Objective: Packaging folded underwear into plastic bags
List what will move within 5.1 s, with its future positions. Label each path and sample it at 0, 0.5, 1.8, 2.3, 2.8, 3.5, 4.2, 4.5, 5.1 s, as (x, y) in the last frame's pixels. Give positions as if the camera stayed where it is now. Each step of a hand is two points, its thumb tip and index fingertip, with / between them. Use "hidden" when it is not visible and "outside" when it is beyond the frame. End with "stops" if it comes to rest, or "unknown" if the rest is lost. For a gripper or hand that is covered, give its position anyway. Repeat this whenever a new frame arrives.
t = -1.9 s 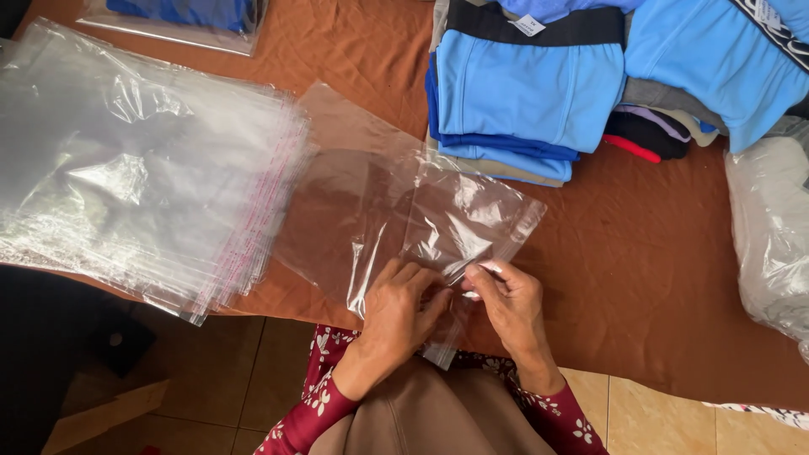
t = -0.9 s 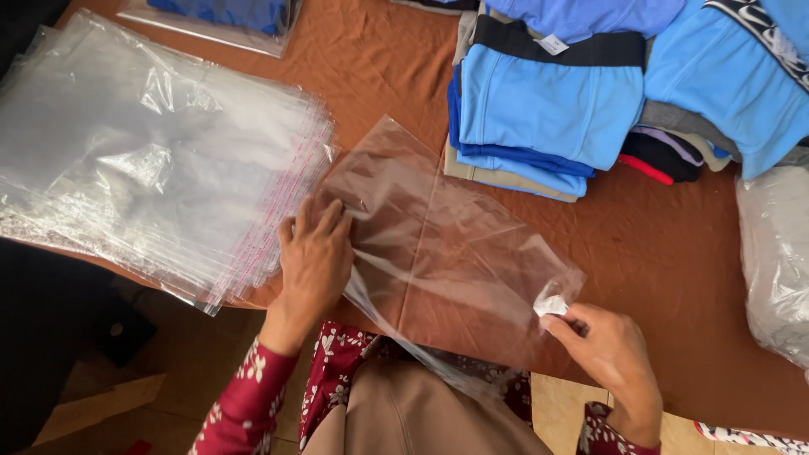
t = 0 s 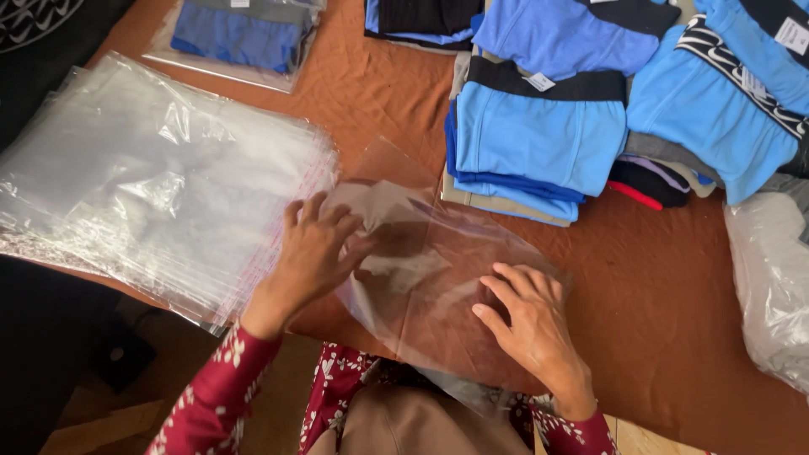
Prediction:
clear plastic bag: (436, 276) (426, 276) (432, 268) (424, 298) stops
black folded underwear with gray waistband: (425, 14) (425, 14) outside hidden (421, 348) (444, 352) (443, 351) (429, 344) (438, 338)
left hand: (366, 246)/(362, 217) (372, 39)/(379, 47) outside (303, 159)/(302, 137) (382, 374)/(384, 337) (404, 363)/(404, 361) (411, 367)/(408, 364) (392, 364)/(389, 363) (433, 362)/(440, 360)
right hand: (478, 311)/(485, 283) (472, 302)/(477, 285) (480, 300)/(481, 282) (455, 327)/(431, 302) (501, 328)/(472, 314) (492, 357)/(494, 323) (439, 335)/(475, 335) (448, 341)/(483, 322) (439, 372)/(459, 325)

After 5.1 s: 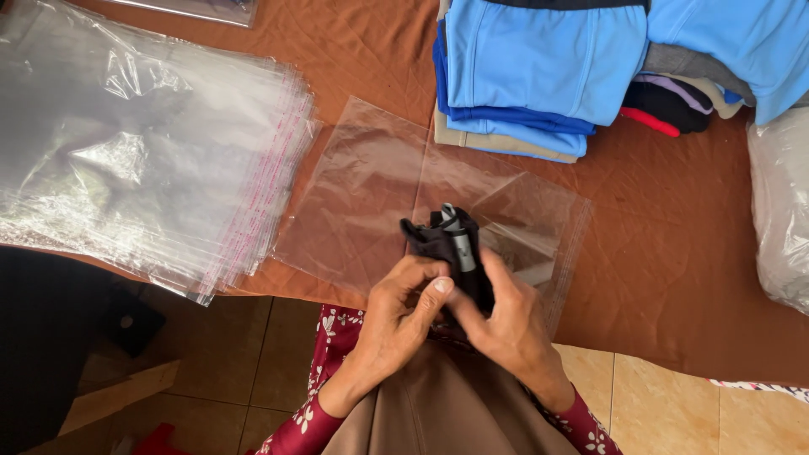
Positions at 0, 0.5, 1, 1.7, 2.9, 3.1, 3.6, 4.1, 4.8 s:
clear plastic bag: (430, 221) (434, 239) (427, 234) (405, 202) (387, 184) (391, 180) (398, 184) (402, 194) (435, 171)
black folded underwear with gray waistband: (449, 259) (549, 277) (526, 287) (524, 289) (538, 278) (536, 278) (511, 266) (502, 270) (503, 238)
left hand: (444, 285)/(451, 283) (388, 276)/(374, 225) (355, 199)/(342, 182) (303, 127)/(303, 110) (416, 272)/(404, 259) (418, 273)/(409, 264) (421, 257)/(422, 249) (435, 249)/(443, 229) (532, 336)/(548, 307)
right hand: (451, 295)/(470, 247) (570, 298)/(563, 268) (547, 307)/(543, 270) (547, 310)/(536, 276) (559, 303)/(556, 268) (558, 303)/(554, 268) (532, 299)/(534, 259) (527, 302)/(534, 260) (515, 300)/(539, 250)

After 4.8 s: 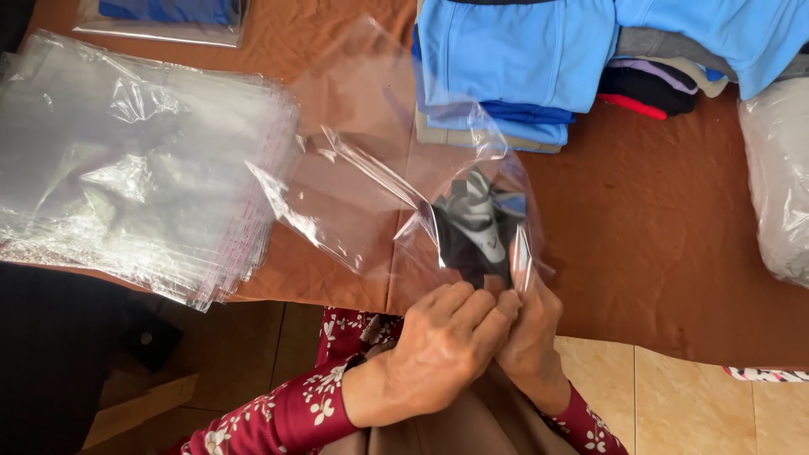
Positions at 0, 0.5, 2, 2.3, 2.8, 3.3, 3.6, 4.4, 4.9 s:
clear plastic bag: (398, 171) (424, 154) (426, 226) (432, 229) (421, 230) (416, 234) (404, 237) (415, 275) (432, 276)
black folded underwear with gray waistband: (478, 230) (473, 220) (405, 202) (400, 208) (399, 210) (389, 204) (383, 204) (402, 244) (428, 246)
left hand: (507, 322)/(517, 292) (532, 331)/(546, 308) (382, 228)/(362, 203) (327, 202)/(301, 175) (303, 213)/(296, 206) (287, 178)/(270, 164) (267, 192)/(258, 174) (289, 184)/(292, 181) (338, 149)/(343, 145)
right hand: (494, 290)/(513, 238) (491, 290)/(482, 258) (412, 260)/(418, 195) (398, 262)/(390, 200) (432, 282)/(429, 226) (558, 248)/(557, 235) (522, 267)/(524, 270) (472, 160)/(477, 176) (522, 179)/(517, 185)

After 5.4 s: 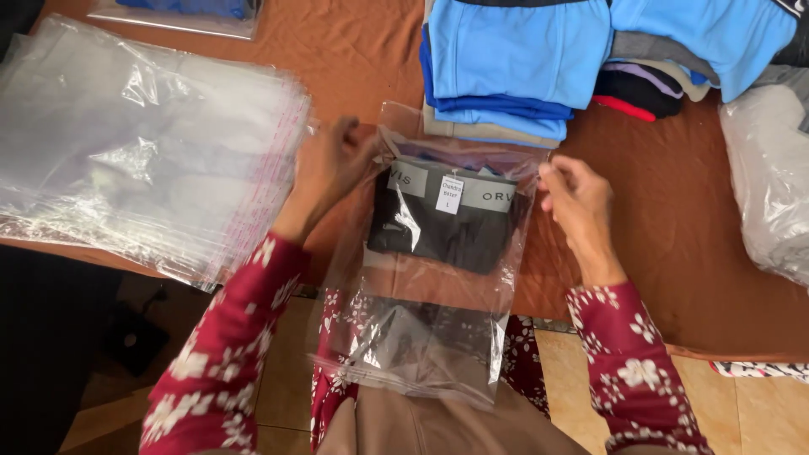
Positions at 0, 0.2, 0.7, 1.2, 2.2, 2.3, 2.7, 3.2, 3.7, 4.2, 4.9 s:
clear plastic bag: (439, 259) (435, 254) (428, 255) (421, 254) (424, 258) (423, 258) (421, 255) (424, 261) (426, 263) (430, 277) (439, 235)
black folded underwear with gray waistband: (445, 215) (443, 214) (432, 217) (425, 213) (429, 226) (429, 226) (428, 224) (432, 226) (433, 230) (434, 230) (430, 238)
left hand: (374, 141)/(350, 126) (367, 222)/(344, 196) (352, 258)/(346, 253) (334, 265)/(339, 263) (351, 270)/(337, 270) (350, 266)/(337, 265) (345, 263)/(341, 265) (346, 260)/(348, 266) (346, 268)/(353, 270) (338, 251)/(346, 246) (338, 229)/(337, 217)
right hand: (544, 168)/(548, 165) (530, 208)/(530, 209) (423, 149)/(413, 128) (379, 102)/(382, 108) (499, 247)/(503, 231) (514, 251)/(517, 245) (496, 281)/(509, 275) (500, 285)/(505, 282) (503, 291)/(512, 258) (546, 279)/(569, 228) (583, 245)/(604, 204)

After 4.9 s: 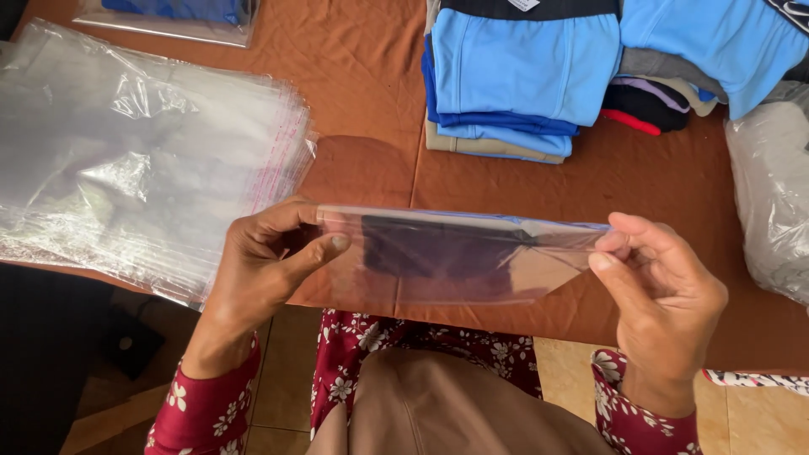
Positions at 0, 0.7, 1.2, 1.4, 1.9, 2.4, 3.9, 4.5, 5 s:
clear plastic bag: (449, 250) (455, 246) (455, 246) (458, 246) (458, 249) (452, 159) (433, 241) stops
black folded underwear with gray waistband: (440, 253) (445, 252) (443, 251) (445, 250) (442, 252) (449, 158) (430, 235) (432, 231) (433, 229)
left hand: (343, 244)/(343, 231) (351, 235)/(348, 216) (358, 235)/(341, 197) (359, 228)/(355, 225) (357, 234)/(355, 226) (342, 163)/(340, 152) (432, 312)/(409, 247) (439, 318)/(411, 247) (471, 265)/(440, 188)
right hand: (596, 261)/(619, 220) (579, 240)/(596, 219) (590, 252)/(608, 241) (579, 252)/(594, 216) (571, 252)/(576, 242) (576, 172)/(579, 164) (524, 196)/(525, 193) (521, 191)/(534, 172) (435, 256)/(437, 201)

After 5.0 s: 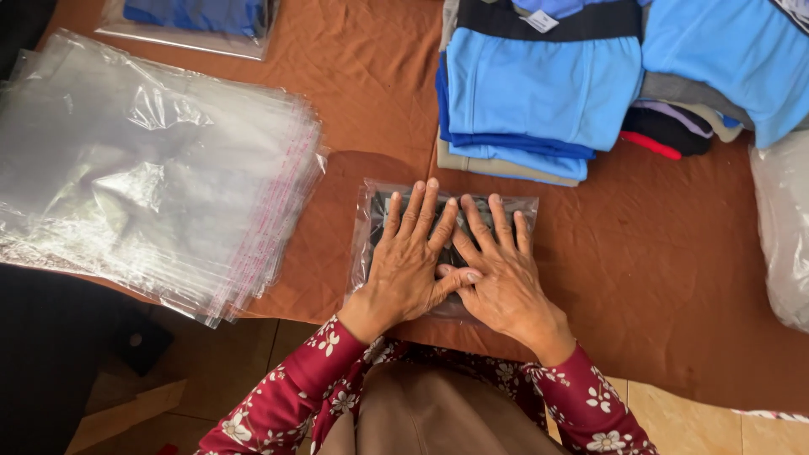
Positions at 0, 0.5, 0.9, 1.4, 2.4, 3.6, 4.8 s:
left hand: (480, 283)/(452, 201) (477, 280)/(449, 201) (475, 272)/(450, 196) (474, 271)/(449, 195) (431, 266)/(401, 203) (430, 263)/(399, 197) (453, 259)/(431, 198)
right hand: (444, 270)/(448, 214) (439, 271)/(447, 215) (443, 266)/(448, 211) (442, 265)/(447, 210) (451, 284)/(465, 226) (448, 275)/(460, 217) (443, 257)/(456, 203)

